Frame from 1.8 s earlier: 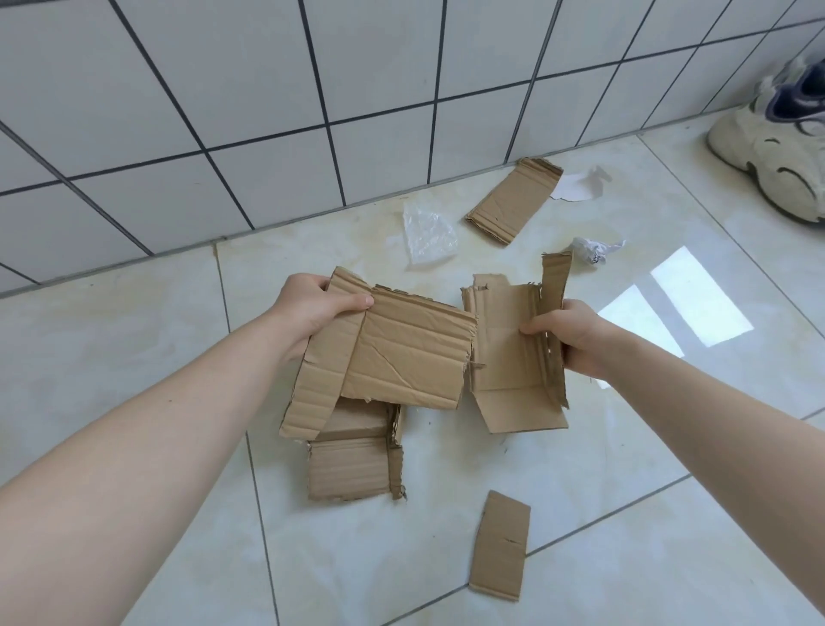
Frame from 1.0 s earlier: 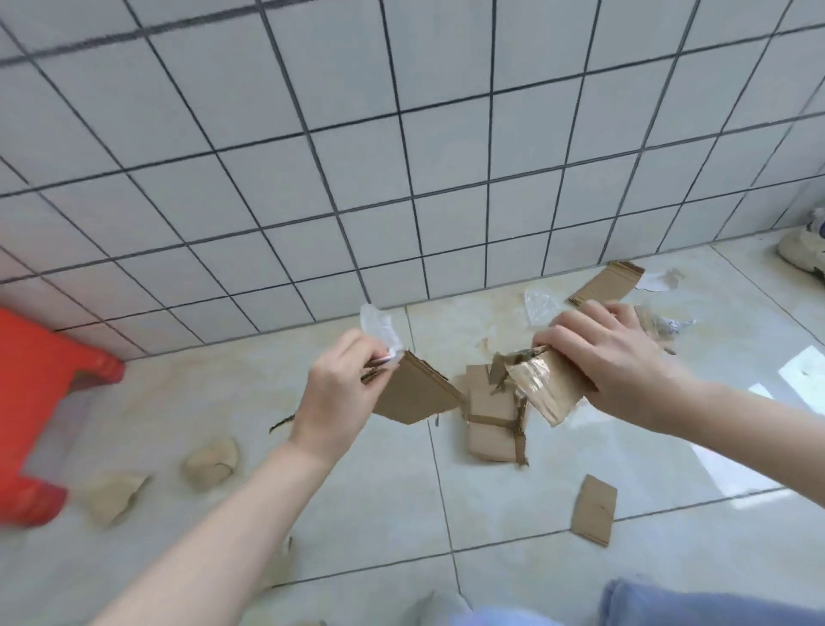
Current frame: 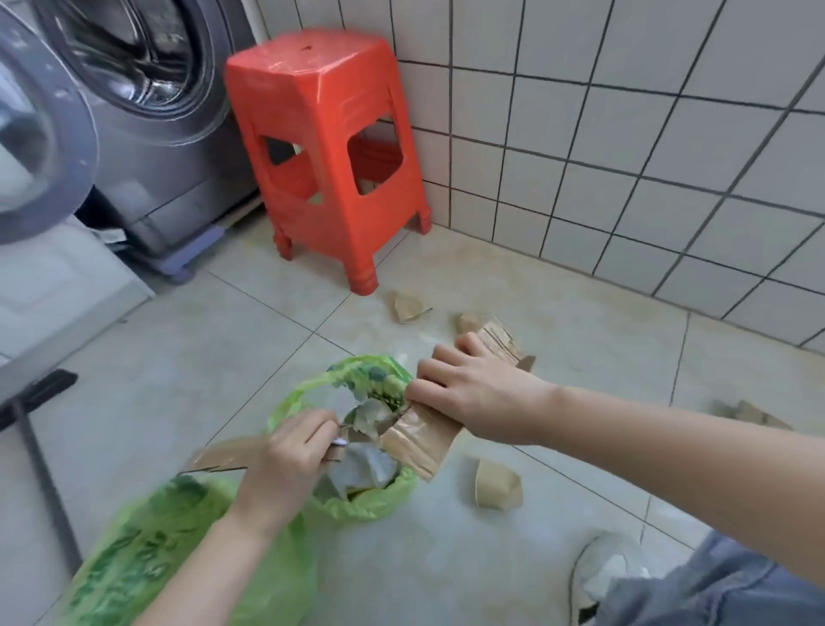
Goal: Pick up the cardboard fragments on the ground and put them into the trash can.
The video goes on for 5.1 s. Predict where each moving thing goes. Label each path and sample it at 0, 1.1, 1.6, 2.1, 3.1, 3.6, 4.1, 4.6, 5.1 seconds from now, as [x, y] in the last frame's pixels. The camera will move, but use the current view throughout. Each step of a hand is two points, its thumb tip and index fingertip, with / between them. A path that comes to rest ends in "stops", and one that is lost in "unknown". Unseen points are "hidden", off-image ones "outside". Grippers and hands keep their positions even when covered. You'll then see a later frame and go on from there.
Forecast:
large cardboard piece with white label: [239, 454] [326, 468] [314, 482] [314, 458] [342, 462] [322, 443] stops
folded cardboard piece with tape: [436, 423] [427, 435] [403, 449] [371, 426] [382, 460] [386, 437] [364, 433] stops
left hand: [340, 431]/[332, 438] [358, 480]/[352, 397] [307, 522]/[325, 449] [297, 457]/[293, 428] [325, 468]/[331, 457] [427, 518]/[399, 423] [342, 453]/[353, 434] [319, 475]/[349, 447] [348, 478]/[372, 443]
right hand: [458, 396]/[416, 389] [460, 414]/[424, 406] [439, 436]/[401, 426] [401, 419]/[380, 405] [345, 436]/[377, 382] [386, 415]/[409, 422] [384, 413]/[380, 401] [393, 443]/[385, 450] [380, 439]/[375, 451]

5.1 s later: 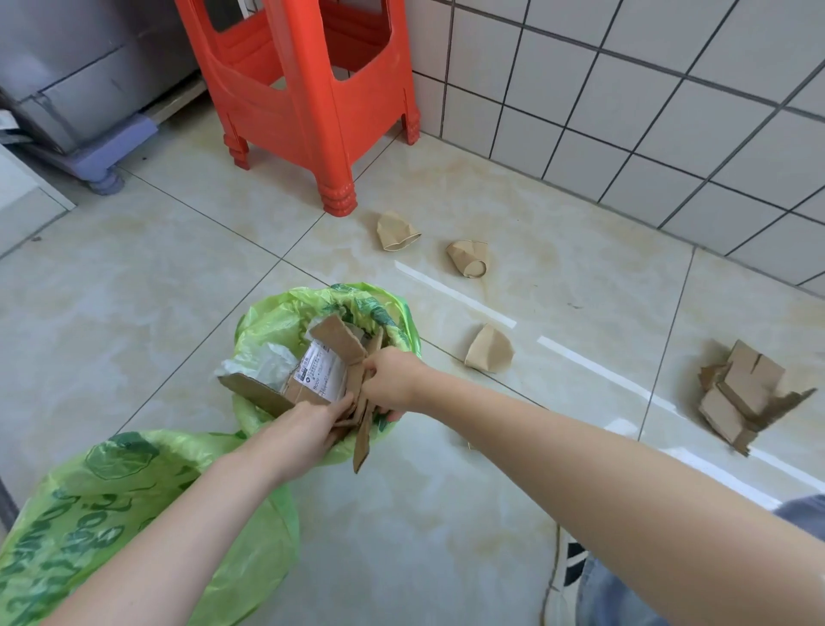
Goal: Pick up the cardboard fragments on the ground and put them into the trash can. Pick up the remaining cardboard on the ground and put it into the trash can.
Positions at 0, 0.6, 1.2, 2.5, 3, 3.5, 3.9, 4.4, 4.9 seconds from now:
folded cardboard piece with tape: [357, 385] [372, 415] [460, 378] hidden hidden hidden hidden hidden hidden
torn cardboard box piece with slit flap: [748, 394] [748, 394] [748, 394] [758, 410] [818, 422] outside outside outside outside
small cardboard rectangle: hidden hidden outside [780, 515] outside outside outside outside outside
left hand: [335, 428]/[362, 389] [405, 353]/[413, 325] [734, 377]/[743, 377] [770, 416]/[731, 372] [816, 422]/[808, 407] outside outside outside outside/[823, 338]
right hand: [374, 387]/[367, 399] [494, 326]/[476, 306] outside [793, 511]/[797, 503] outside outside outside outside outside

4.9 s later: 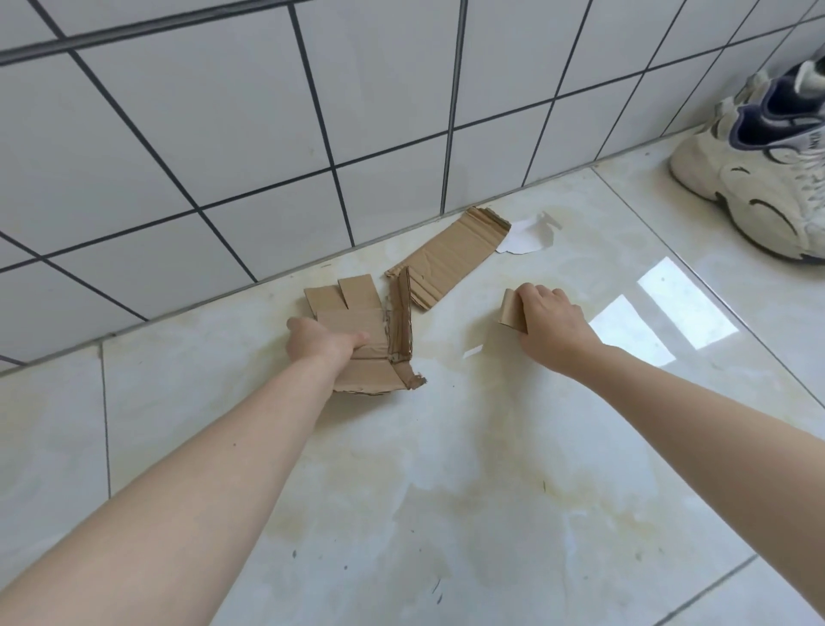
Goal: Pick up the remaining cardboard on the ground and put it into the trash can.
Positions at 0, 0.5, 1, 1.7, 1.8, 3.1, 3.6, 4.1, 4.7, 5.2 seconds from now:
torn cardboard box piece with slit flap: [363, 336] [366, 362] [365, 393] [355, 400] [344, 440] [451, 456] [477, 497] [472, 519] [420, 522] outside
small cardboard rectangle: [514, 311] [456, 302] [464, 314] [488, 301] [490, 321] [509, 379] [547, 372] [528, 366] [556, 364] [444, 523]
long creased cardboard strip: [450, 257] [444, 255] [450, 286] [442, 318] [447, 351] [482, 458] [519, 487] [498, 459] [461, 457] [222, 497]
crumpled printed paper ball: hidden hidden hidden hidden hidden hidden [535, 381] [507, 381] [533, 370] [410, 533]
torn white paper scrap: [528, 235] [528, 235] [528, 235] [528, 235] [505, 266] hidden hidden [519, 364] [519, 401] [440, 551]
left hand: [368, 331]/[317, 329] [376, 359]/[339, 349] [374, 388]/[346, 370] [368, 396]/[358, 360] [359, 435]/[361, 393] [446, 459]/[443, 421] [482, 494]/[477, 465] [487, 513]/[473, 478] [431, 514]/[428, 472] outside/[175, 590]
right hand: [534, 323]/[526, 309] [481, 309]/[446, 278] [497, 320]/[471, 315] [515, 316]/[488, 285] [514, 332]/[485, 302] [521, 403]/[507, 352] [543, 409]/[535, 394] [509, 392]/[504, 372] [518, 387]/[509, 370] [447, 546]/[435, 509]

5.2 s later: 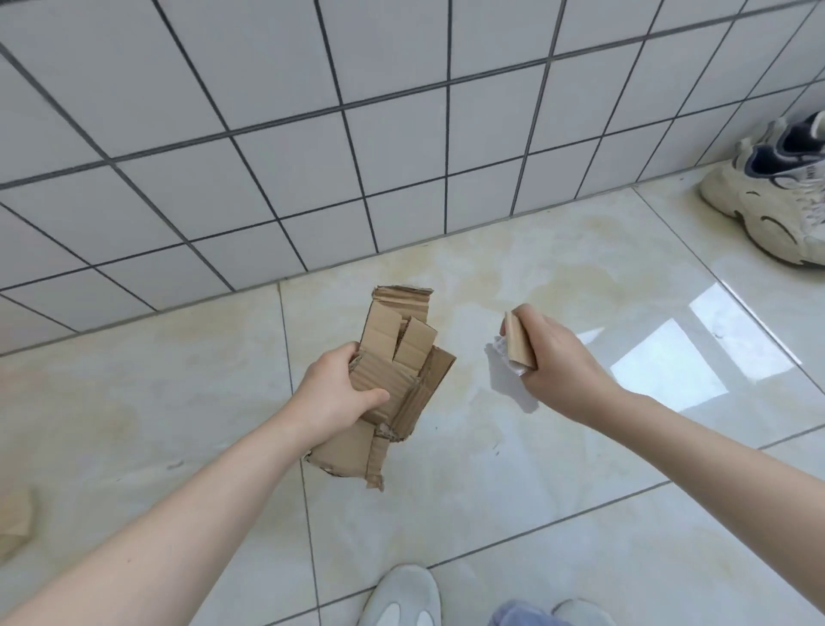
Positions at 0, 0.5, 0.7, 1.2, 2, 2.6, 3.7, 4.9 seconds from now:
torn cardboard box piece with slit flap: [380, 394] [13, 520] outside outside outside outside outside outside
small cardboard rectangle: [520, 341] [299, 460] [64, 489] hidden hidden hidden outside outside
long creased cardboard strip: [397, 336] outside outside hidden outside outside outside outside
crumpled printed paper ball: [501, 346] hidden hidden hidden hidden hidden hidden outside
torn white paper scrap: [511, 378] [311, 485] outside outside hidden hidden outside hidden
left hand: [388, 393]/[380, 368] outside outside unknown
right hand: [519, 357]/[513, 343] [342, 476]/[197, 455] [46, 591]/outside unknown

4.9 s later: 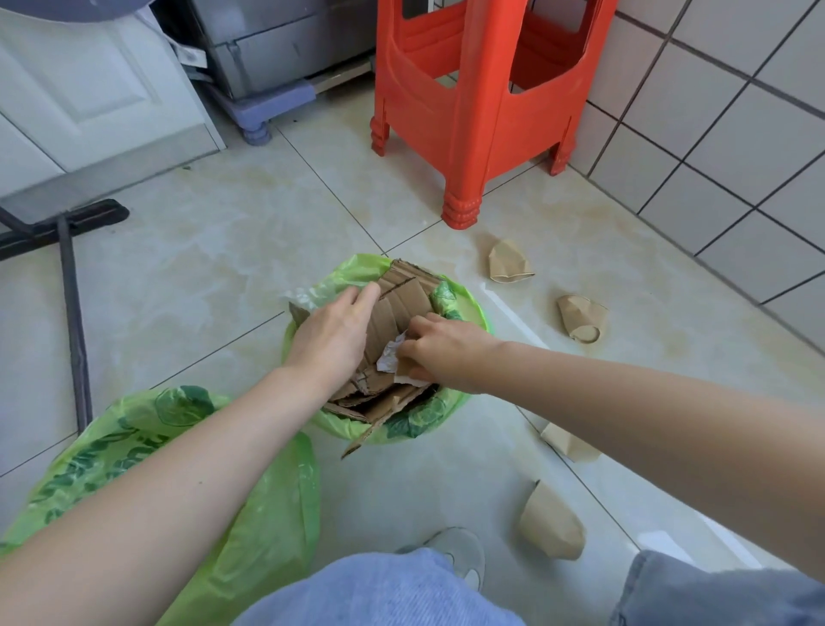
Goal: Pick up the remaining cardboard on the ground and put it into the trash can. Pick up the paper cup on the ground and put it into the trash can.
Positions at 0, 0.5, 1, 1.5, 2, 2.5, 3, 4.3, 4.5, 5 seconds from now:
torn cardboard box piece with slit flap: [384, 333] [382, 328] [358, 339] stops
small cardboard rectangle: [415, 365] [446, 350] stops
crumpled printed paper ball: [391, 356] [407, 339] stops
crushed brown paper cup: [552, 521] [552, 521] [552, 521] [552, 521] [565, 525] [552, 487] [582, 397] [118, 574] hidden hidden
crushed brown paper cup: [570, 441] [570, 441] [570, 441] [570, 441] [561, 433] [595, 430] [665, 317] [164, 564] hidden hidden
left hand: [355, 329]/[371, 298] [371, 307]/[368, 286] [572, 404]/[580, 397] [558, 526]/[588, 494] [538, 532]/[571, 493] [533, 495]/[540, 455] [606, 437]/[565, 358] [87, 530]/[85, 484] [170, 466]/[179, 437] [450, 305]/[459, 292]
right hand: [409, 364]/[403, 350] [478, 325]/[472, 300] [664, 419]/[644, 383] [614, 442]/[610, 404] [572, 458]/[563, 411] [608, 450]/[595, 410] [685, 344]/[672, 307] [152, 446]/[207, 430] [278, 379]/[298, 381] [553, 293]/[543, 299]

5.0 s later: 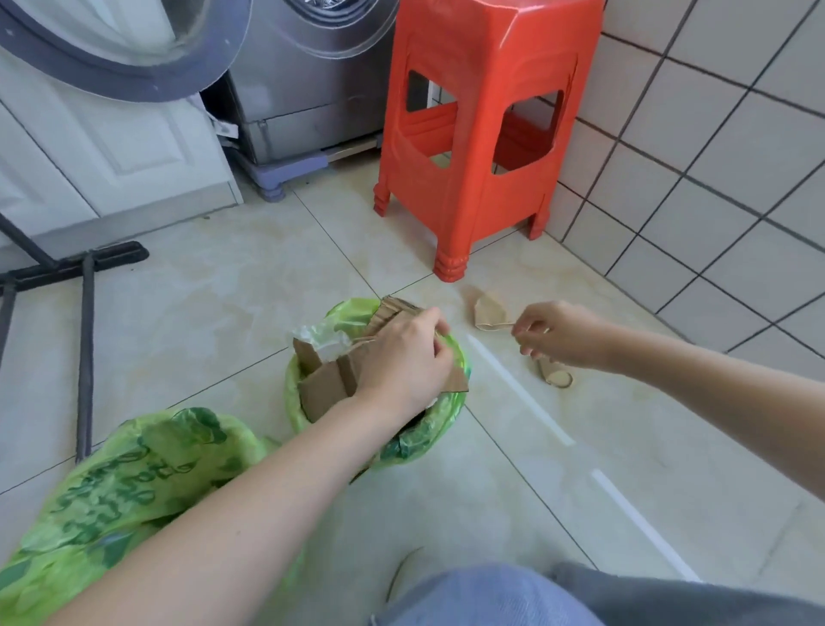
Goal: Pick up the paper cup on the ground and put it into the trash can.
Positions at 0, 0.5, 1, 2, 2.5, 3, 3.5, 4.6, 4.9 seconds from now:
crushed brown paper cup: [490, 312] [490, 312] [501, 318] [511, 294] [445, 230] [285, 232] [124, 505] hidden hidden
crushed brown paper cup: [554, 370] [554, 370] [550, 365] [570, 354] [517, 286] [368, 236] [198, 413] hidden hidden
left hand: [440, 338]/[447, 329] [522, 324]/[514, 311] [487, 321]/[524, 306] [513, 313]/[517, 282] [464, 243]/[462, 230] [312, 213]/[305, 205] [125, 463]/[118, 472] [141, 157]/[144, 142] outside
right hand: [524, 334]/[517, 339] [585, 355]/[587, 349] [548, 356]/[575, 348] [563, 347]/[565, 345] [516, 280]/[513, 281] [367, 212]/[364, 210] [172, 372]/[196, 370] [184, 100]/[180, 124] outside

